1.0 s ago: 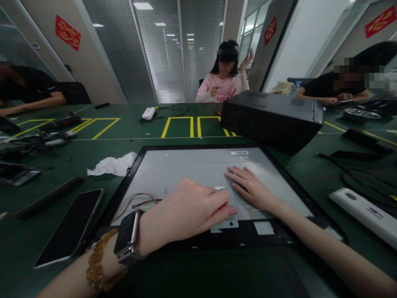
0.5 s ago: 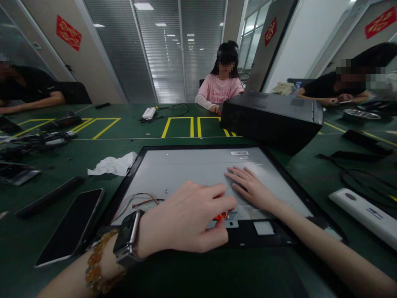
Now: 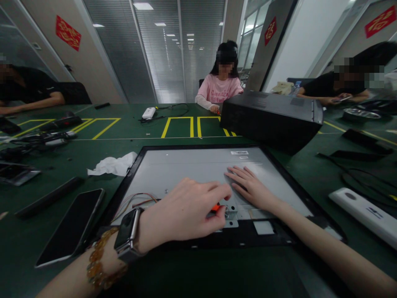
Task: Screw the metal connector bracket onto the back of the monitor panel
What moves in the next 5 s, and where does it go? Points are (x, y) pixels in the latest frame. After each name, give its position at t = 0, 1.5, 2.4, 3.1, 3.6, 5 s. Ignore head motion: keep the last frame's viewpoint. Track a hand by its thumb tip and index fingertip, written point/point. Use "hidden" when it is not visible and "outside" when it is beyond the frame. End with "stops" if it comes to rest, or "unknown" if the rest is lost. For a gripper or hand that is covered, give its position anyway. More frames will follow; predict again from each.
left hand: (221, 208)/(225, 204) (226, 203)/(220, 195) (226, 203)/(219, 200) (231, 207)/(218, 203) (221, 204)/(222, 201) (220, 215)/(222, 211)

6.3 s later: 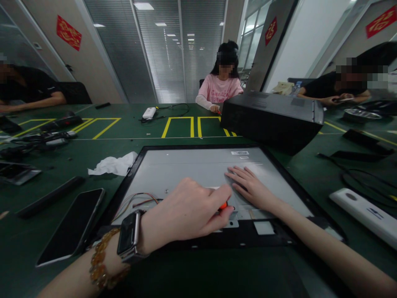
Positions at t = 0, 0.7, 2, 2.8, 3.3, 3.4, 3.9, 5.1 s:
small orange-handled screwdriver: (223, 206) (226, 211) (225, 217) (228, 221) (228, 215) (224, 222) (226, 217) (216, 216)
left hand: (227, 208)/(222, 204) (223, 214)/(227, 207) (241, 226)/(218, 211) (230, 227)/(233, 211) (243, 221)/(225, 207) (249, 232)/(224, 210) (227, 222)/(227, 219) (225, 217)/(222, 216)

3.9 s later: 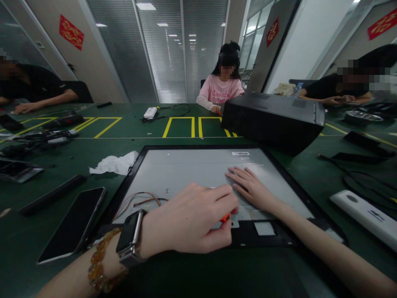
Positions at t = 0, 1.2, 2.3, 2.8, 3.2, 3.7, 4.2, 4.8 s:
small orange-handled screwdriver: (225, 218) (216, 216) (215, 213) (217, 213) (217, 214) (219, 213) (222, 209) (224, 197)
left hand: (227, 223)/(227, 220) (225, 218)/(222, 217) (218, 218)/(220, 215) (225, 217)/(220, 218) (224, 219)/(219, 219) (223, 219)/(225, 211) (222, 218)/(225, 207) (225, 204)/(228, 194)

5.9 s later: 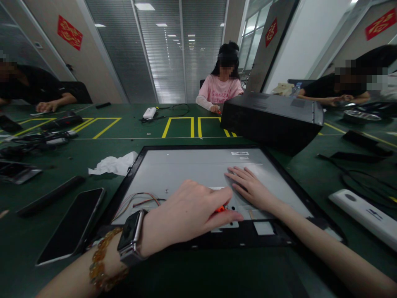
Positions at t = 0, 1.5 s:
left hand: (237, 215)/(221, 210) (223, 214)/(228, 206)

